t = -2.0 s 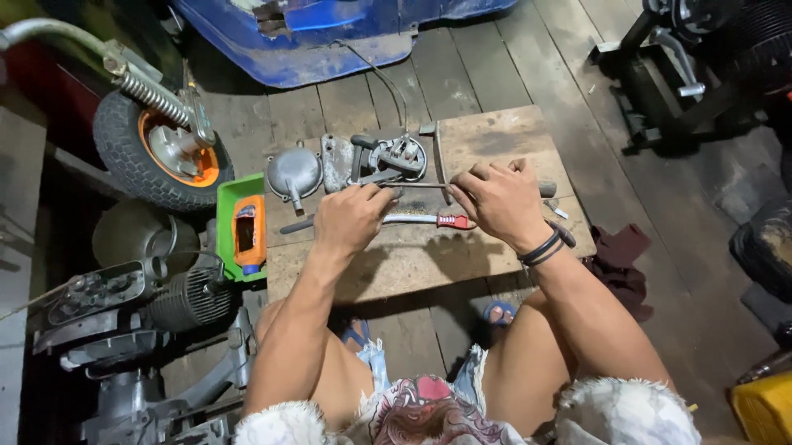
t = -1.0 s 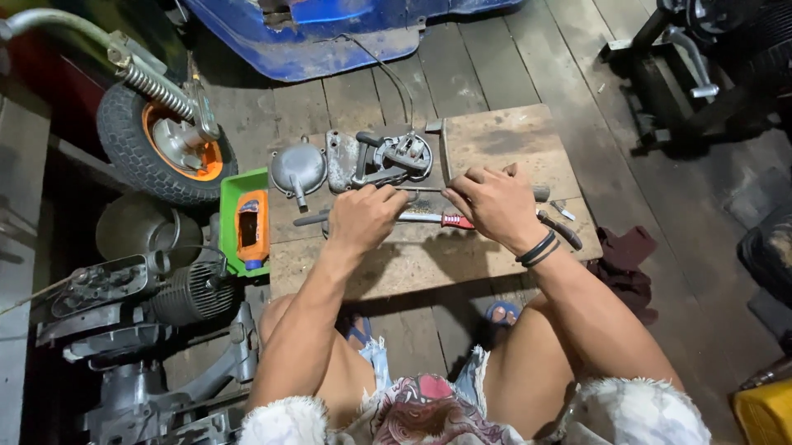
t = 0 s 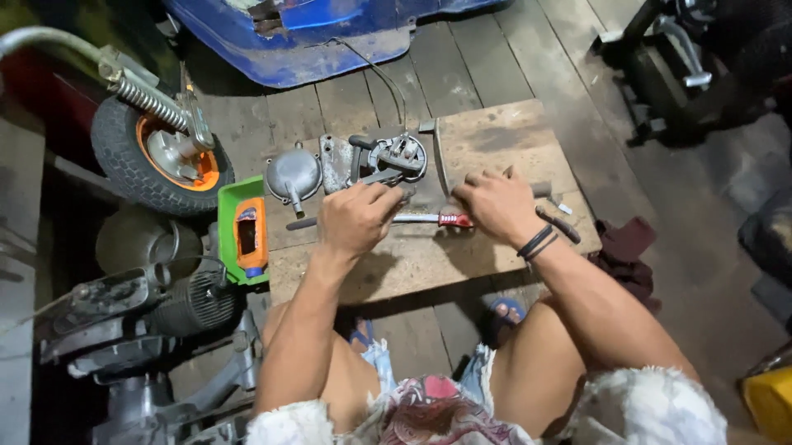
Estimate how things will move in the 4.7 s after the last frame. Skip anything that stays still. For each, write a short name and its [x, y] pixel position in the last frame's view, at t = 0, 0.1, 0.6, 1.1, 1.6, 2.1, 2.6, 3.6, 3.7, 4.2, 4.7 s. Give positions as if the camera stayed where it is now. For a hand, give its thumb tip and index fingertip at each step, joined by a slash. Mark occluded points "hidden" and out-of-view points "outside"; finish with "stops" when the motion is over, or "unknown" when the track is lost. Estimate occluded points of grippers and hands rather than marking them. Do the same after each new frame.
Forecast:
metal file with wooden handle: [447, 195] [450, 177] [445, 177] [441, 181] [430, 188] [445, 176] [447, 177] [438, 183] [436, 184] [427, 190] [426, 190]
left hand: [400, 194]/[398, 196] [380, 198]/[378, 196] [385, 192]/[378, 191] [386, 194]/[380, 195] [392, 197]/[385, 204] [397, 203]/[394, 202] [389, 202]/[384, 202] [385, 197]/[384, 189] [385, 198]/[384, 193] [397, 204]/[389, 206] [392, 203]/[386, 202]
right hand: [456, 212]/[464, 195] [459, 180]/[469, 179] [458, 183]/[453, 179] [456, 184]/[454, 183] [445, 193]/[438, 188] [459, 180]/[458, 179] [462, 184]/[457, 179] [454, 190]/[443, 182] [451, 188]/[443, 184] [443, 193]/[436, 189] [440, 193]/[434, 189]

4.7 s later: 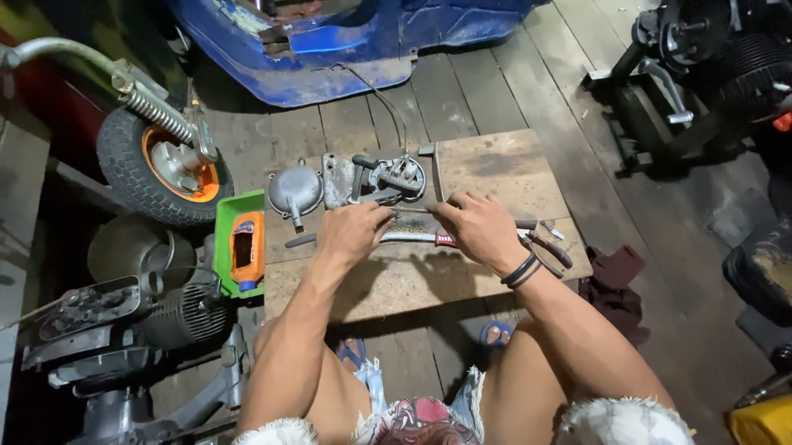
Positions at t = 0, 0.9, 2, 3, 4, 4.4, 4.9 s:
metal file with wooden handle: [424, 210] [435, 199] [433, 205] [440, 205] [424, 211] [430, 213] [437, 200]
left hand: [390, 222]/[385, 220] [379, 212]/[374, 207] [385, 213]/[377, 215] [383, 213]/[375, 215] [387, 218]/[384, 224] [398, 217]/[395, 222] [379, 211]/[377, 214]
right hand: [438, 214]/[433, 209] [451, 206]/[443, 197] [446, 207]/[445, 207] [450, 205]/[448, 205] [439, 214]/[432, 209] [440, 215]/[440, 216] [447, 202]/[442, 200]

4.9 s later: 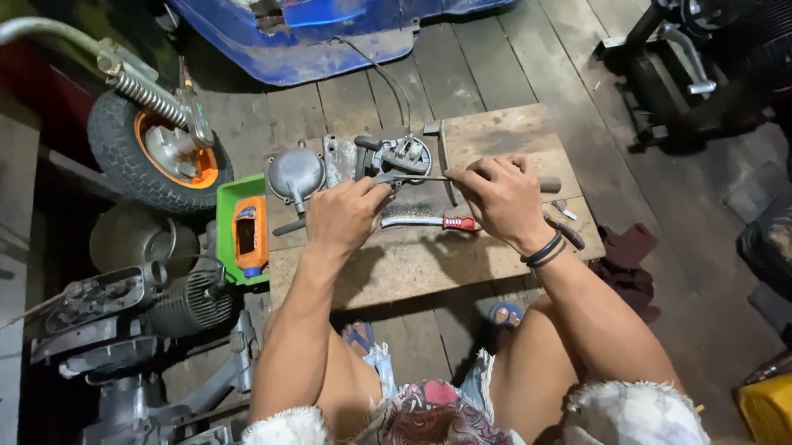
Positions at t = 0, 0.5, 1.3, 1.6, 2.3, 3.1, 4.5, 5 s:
metal file with wooden handle: [444, 178] [441, 182] [442, 182] [441, 182] [436, 190] [432, 191] [449, 168] [453, 179]
left hand: [384, 191]/[382, 193] [386, 193]/[384, 197] [381, 190]/[383, 194] [384, 189]/[383, 196] [393, 195]/[391, 204] [394, 197]/[393, 205] [388, 198]/[387, 201] [387, 190]/[387, 193]
right hand: [455, 179]/[450, 177] [454, 179]/[448, 180] [456, 182]/[449, 182] [460, 181]/[450, 182] [454, 194]/[445, 191] [443, 194]/[437, 189] [464, 177]/[461, 173] [465, 183]/[463, 177]

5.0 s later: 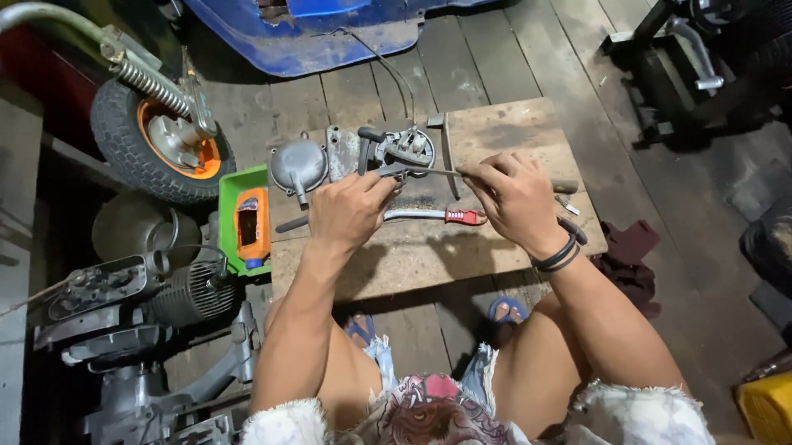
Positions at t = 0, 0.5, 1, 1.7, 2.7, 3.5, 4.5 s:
metal file with wooden handle: [455, 173] [450, 178] [443, 183] [442, 184] [439, 186] [440, 186] [492, 148]
dark long-nose pliers: [338, 205] [339, 206] [353, 207] [347, 207] [353, 208] [351, 207] [315, 190]
left hand: [389, 184]/[389, 188] [392, 189]/[386, 193] [406, 191]/[399, 199] [397, 192]/[390, 200] [404, 193]/[397, 198] [399, 194]/[395, 198] [361, 168]/[361, 173]
right hand: [468, 178]/[465, 171] [462, 176]/[460, 178] [457, 184]/[452, 185] [453, 183]/[449, 182] [452, 185]/[449, 185] [454, 189]/[450, 187] [502, 153]/[500, 151]

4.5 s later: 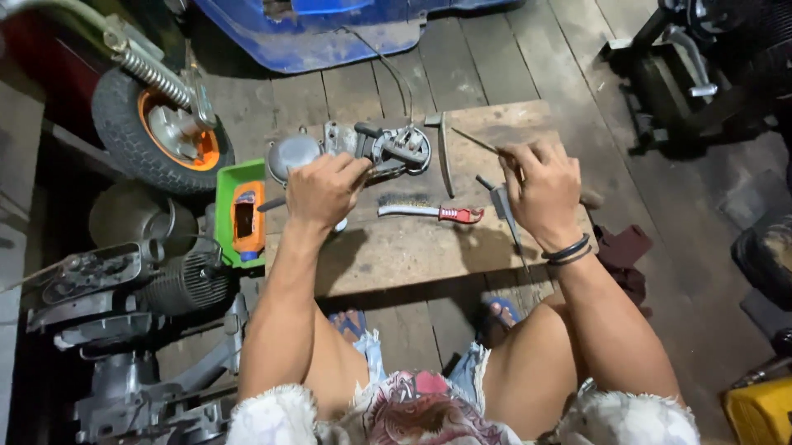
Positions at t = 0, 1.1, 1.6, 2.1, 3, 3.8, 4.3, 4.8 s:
metal file with wooden handle: [495, 151] [448, 172] [468, 160] [453, 178] [461, 171] [491, 156] [482, 160] [475, 166]
dark long-nose pliers: [317, 187] [360, 206] [356, 204] [358, 205] [392, 195] [435, 199] [422, 202] [385, 168]
left hand: [364, 166]/[363, 171] [403, 187]/[404, 197] [402, 181]/[399, 190] [400, 181]/[402, 185] [422, 193]/[402, 185] [447, 225]/[441, 213] [438, 206]/[435, 194] [398, 171]/[405, 168]
right hand: [504, 156]/[502, 153] [431, 188]/[436, 194] [449, 179]/[448, 171] [430, 191]/[426, 183] [428, 180]/[427, 170] [465, 153]/[456, 145] [459, 158]/[452, 147] [455, 170]/[449, 157]

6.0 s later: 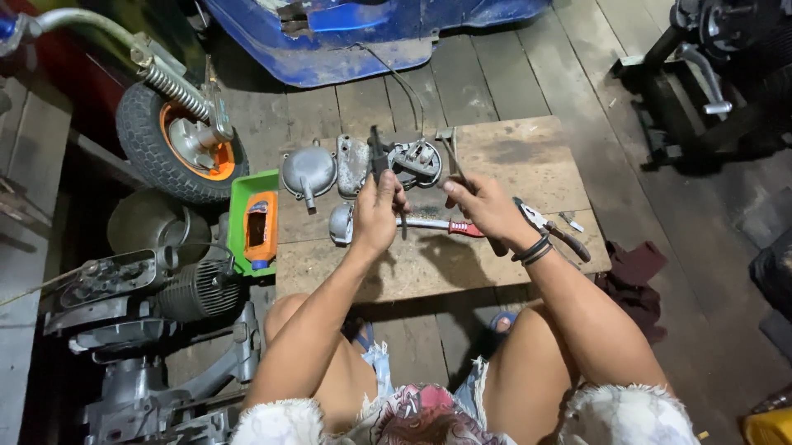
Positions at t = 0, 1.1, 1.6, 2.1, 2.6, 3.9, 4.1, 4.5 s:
metal file with wooden handle: [467, 184] [460, 189] [439, 202] [434, 195] [433, 192] [473, 170] [474, 188] [454, 194]
dark long-nose pliers: [382, 177] [406, 205] [406, 215] [409, 215] [415, 217] [379, 190] [353, 178] [363, 150]
left hand: [388, 173]/[402, 192] [398, 181]/[419, 180] [405, 184]/[403, 159] [406, 180]/[398, 149] [415, 187]/[404, 154] [406, 185]/[408, 156] [405, 181]/[415, 164] [414, 188]/[436, 178]
right hand: [447, 185]/[448, 201] [455, 186]/[443, 176] [439, 192]/[432, 178] [438, 195]/[428, 179] [437, 193]/[429, 176] [471, 176]/[470, 161] [450, 186]/[443, 176] [431, 188]/[424, 186]

